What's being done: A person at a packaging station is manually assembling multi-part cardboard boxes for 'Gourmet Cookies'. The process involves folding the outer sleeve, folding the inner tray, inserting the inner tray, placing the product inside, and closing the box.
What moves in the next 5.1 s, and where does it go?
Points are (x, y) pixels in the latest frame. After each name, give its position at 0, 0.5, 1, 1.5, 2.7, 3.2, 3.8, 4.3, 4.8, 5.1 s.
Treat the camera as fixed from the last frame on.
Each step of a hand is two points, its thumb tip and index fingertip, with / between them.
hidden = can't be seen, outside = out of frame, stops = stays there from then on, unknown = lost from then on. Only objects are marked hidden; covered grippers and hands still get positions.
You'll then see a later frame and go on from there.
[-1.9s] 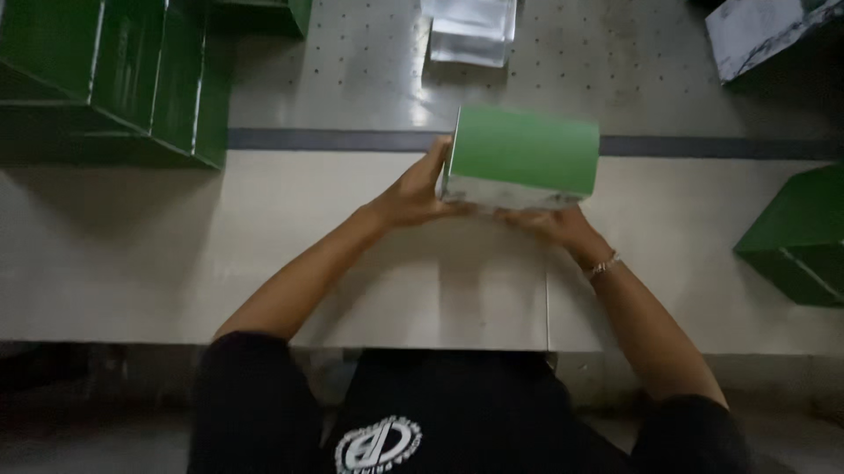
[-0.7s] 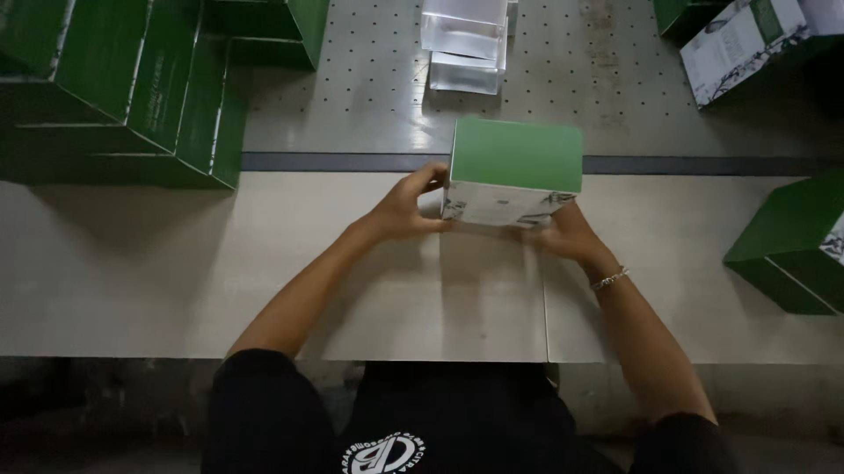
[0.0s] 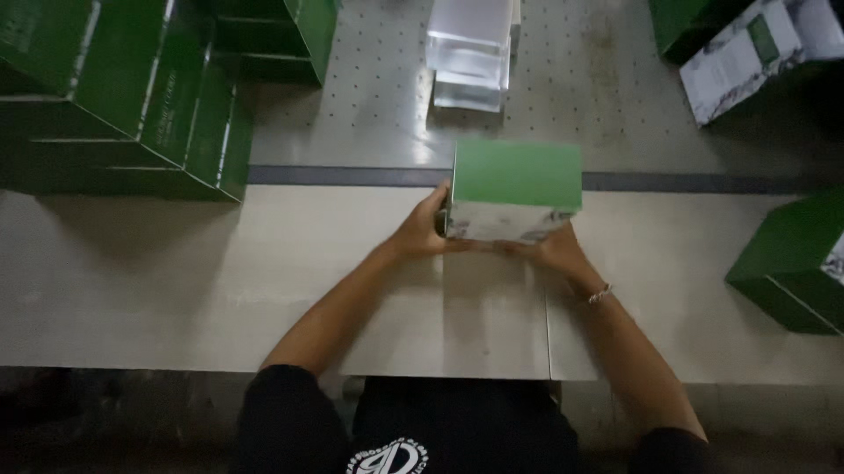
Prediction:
green and white cookie box sleeve: (513, 188) (513, 182) (507, 206) (529, 177) (549, 199) (546, 248) (575, 192) (514, 147) outside outside
silver inner tray: hidden hidden hidden (497, 247) (585, 270) (579, 165) (650, 87) outside hidden hidden
left hand: (480, 259)/(475, 204) (473, 243)/(473, 187) (489, 270)/(468, 210) (480, 283)/(459, 208) (516, 285)/(513, 202) (525, 238)/(496, 178) (549, 280)/(566, 242) (536, 291)/(466, 209) (422, 189)/(332, 62) (285, 7)/outside
right hand: (500, 251)/(499, 214) (506, 258)/(518, 213) (519, 266)/(562, 216) (510, 248)/(539, 202) (631, 189)/(550, 198) (593, 251)/(604, 206) (653, 255)/(644, 200) (488, 260)/(537, 229) (440, 174)/(410, 120) (451, 146)/(442, 101)

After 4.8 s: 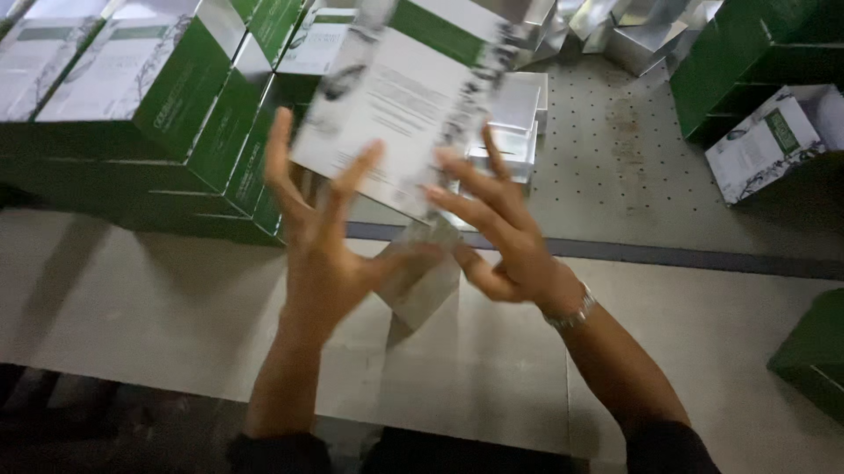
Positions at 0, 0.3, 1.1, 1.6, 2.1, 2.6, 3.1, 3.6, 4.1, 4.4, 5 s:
green and white cookie box sleeve: (402, 103) (325, 47) (313, 23) (314, 19) (314, 18) (310, 31) stops
taped brown cardboard block: (419, 274) (419, 274) (419, 274) (419, 274) (419, 274) (419, 274) (414, 271) (419, 267) (502, 278) stops
silver inner tray: (520, 112) (520, 112) (520, 112) (520, 112) (520, 112) (520, 112) (520, 112) (520, 112) (520, 112) (505, 115) (627, 237)
left hand: (442, 253)/(379, 159) (351, 111)/(294, 67) (339, 50)/(303, 27) (336, 53)/(303, 24) (335, 55)/(301, 22) (344, 72)/(296, 31) (334, 339)/(351, 242) (451, 316)/(396, 267) (507, 323)/(480, 295) (503, 319)/(479, 282) (529, 372)/(493, 352)
right hand: (457, 243)/(434, 201) (474, 218)/(468, 181) (478, 249)/(466, 247) (474, 252)/(466, 248) (472, 253)/(464, 248) (473, 252)/(464, 247) (472, 254)/(464, 251) (448, 298)/(449, 248) (529, 196)/(547, 187) (513, 134)/(532, 109) (677, 278)/(660, 290)

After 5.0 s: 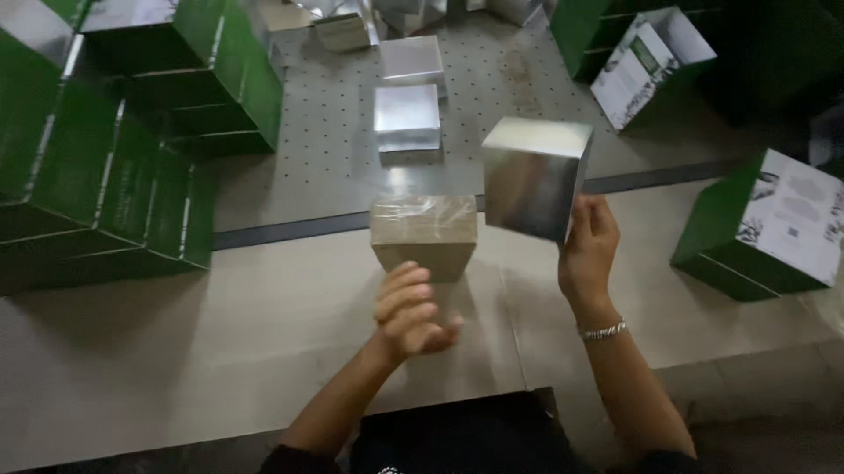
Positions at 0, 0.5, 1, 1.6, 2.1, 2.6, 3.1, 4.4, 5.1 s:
taped brown cardboard block: (423, 234) (423, 234) (423, 234) (423, 234) (439, 235) (384, 253) (311, 252) (298, 235) (298, 235)
silver inner tray: (534, 178) (570, 257) (558, 261) (477, 172) (427, 279) (374, 313) (347, 284) (343, 261) (343, 261)
green and white cookie box sleeve: (775, 217) (775, 217) (775, 217) (775, 217) (775, 217) (775, 217) (775, 217) (650, 213) (513, 217)
left hand: (466, 325)/(427, 315) (543, 341)/(482, 245) (543, 336)/(475, 251) (352, 256)/(349, 181) (411, 302)/(397, 249) (395, 335)/(356, 292) (364, 316)/(307, 300) (453, 326)/(417, 271) (479, 281)/(481, 231)
right hand: (581, 205)/(570, 220) (484, 315)/(478, 307) (554, 271)/(520, 258) (496, 215)/(557, 132) (448, 294)/(449, 239) (403, 289)/(393, 241) (375, 315)/(358, 263) (668, 285)/(661, 257) (495, 302)/(497, 285)

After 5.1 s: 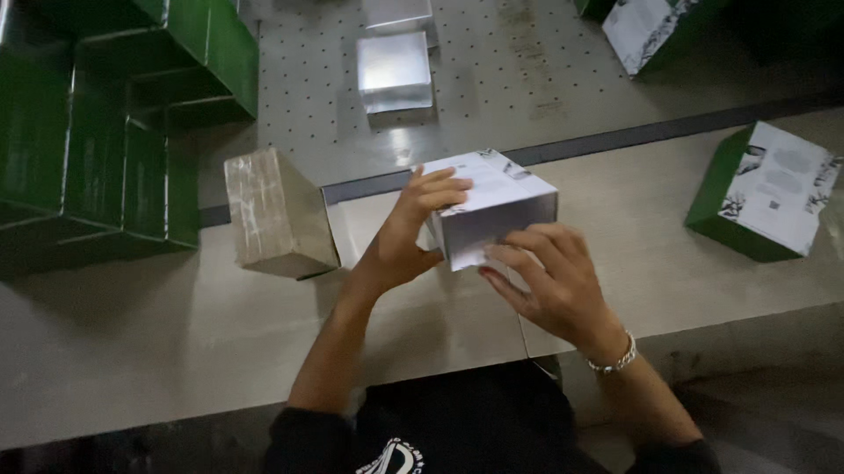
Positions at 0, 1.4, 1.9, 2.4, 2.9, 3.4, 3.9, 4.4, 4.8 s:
green and white cookie box sleeve: (488, 203) (439, 209) (427, 251) (405, 191) (442, 259) (402, 221) (385, 215) (392, 222) (382, 222)
left hand: (470, 256)/(468, 204) (458, 261)/(461, 208) (456, 290)/(468, 204) (421, 229)/(388, 166) (427, 237)/(442, 204) (344, 234)/(386, 202) (349, 222)/(378, 211) (366, 211)/(395, 200) (358, 207)/(389, 201)
right hand: (488, 277)/(489, 261) (471, 277)/(465, 265) (482, 282)/(475, 272) (596, 322)/(599, 328) (513, 292)/(508, 256) (420, 272)/(457, 258) (407, 281)/(402, 275) (420, 293)/(430, 285) (418, 291)/(423, 279)

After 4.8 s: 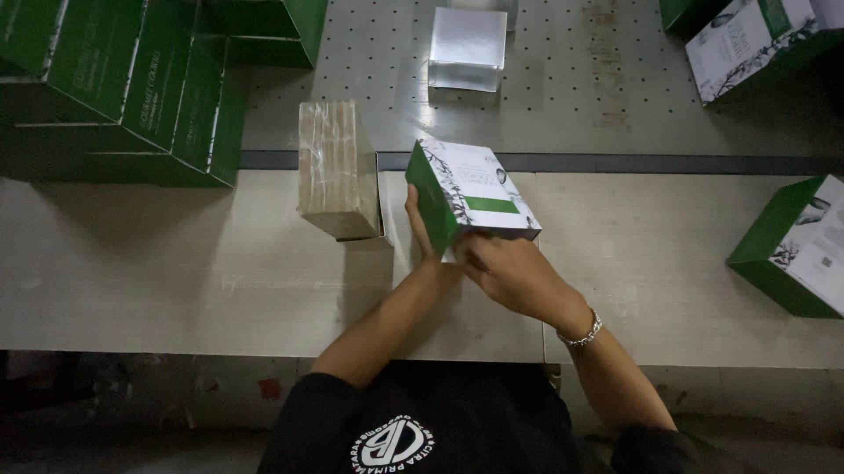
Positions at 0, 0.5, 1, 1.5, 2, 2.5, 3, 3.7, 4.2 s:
green and white cookie box sleeve: (472, 195) (473, 192) (468, 189) (467, 189) (462, 190) (480, 188) (485, 189) (489, 187) (482, 186)
left hand: (422, 177)/(451, 177) (421, 176)/(463, 178) (414, 180)/(458, 183) (410, 182)/(459, 189) (404, 185)/(452, 186) (421, 179)/(470, 180) stops
right hand: (463, 273)/(470, 263) (466, 277)/(469, 265) (475, 258)/(472, 253) (479, 255)/(477, 253) (477, 259)/(474, 257) (481, 274)/(486, 258) (469, 271)/(472, 260) (471, 270)/(483, 257) (496, 258)/(491, 255)

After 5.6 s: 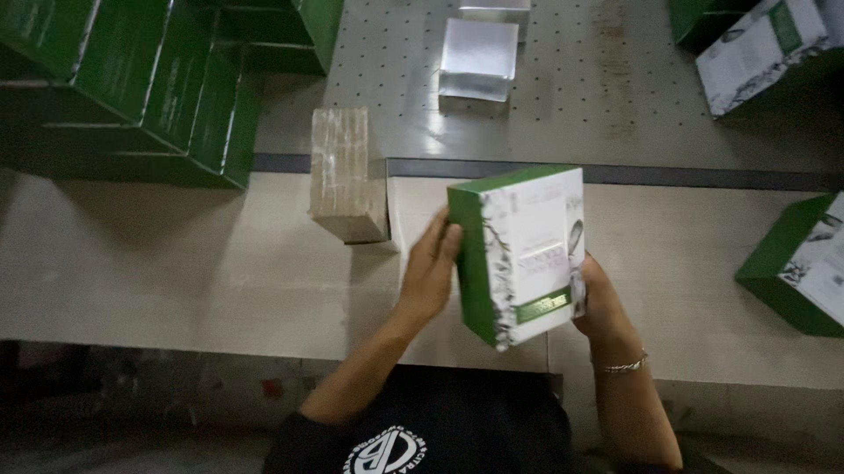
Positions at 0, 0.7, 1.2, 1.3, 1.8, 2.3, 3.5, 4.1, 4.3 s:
taped brown cardboard block: (347, 174) (382, 181) (531, 217) (532, 215) (531, 215) (527, 224) (516, 243) stops
silver inner tray: (388, 213) (405, 225) (503, 258) (502, 255) (501, 254) (495, 252) (515, 254) stops
green and white cookie box sleeve: (520, 255) (643, 209) (682, 217) (681, 215) (681, 158) (625, 102) (623, 146) (587, 129) (558, 158)
left hand: (456, 234)/(452, 199) (403, 253)/(375, 231) (498, 276)/(501, 210) (496, 270)/(494, 214) (495, 267)/(486, 217) (496, 265)/(486, 222) (477, 231)/(492, 125) (473, 212)/(495, 136) (468, 231)/(492, 156)
right hand: (578, 265)/(542, 241) (681, 246)/(652, 214) (716, 261)/(685, 226) (712, 259)/(679, 228) (720, 224)/(679, 183) (671, 180)/(660, 118) (546, 232)/(546, 222) (543, 220)/(554, 194) (570, 244)/(603, 190)

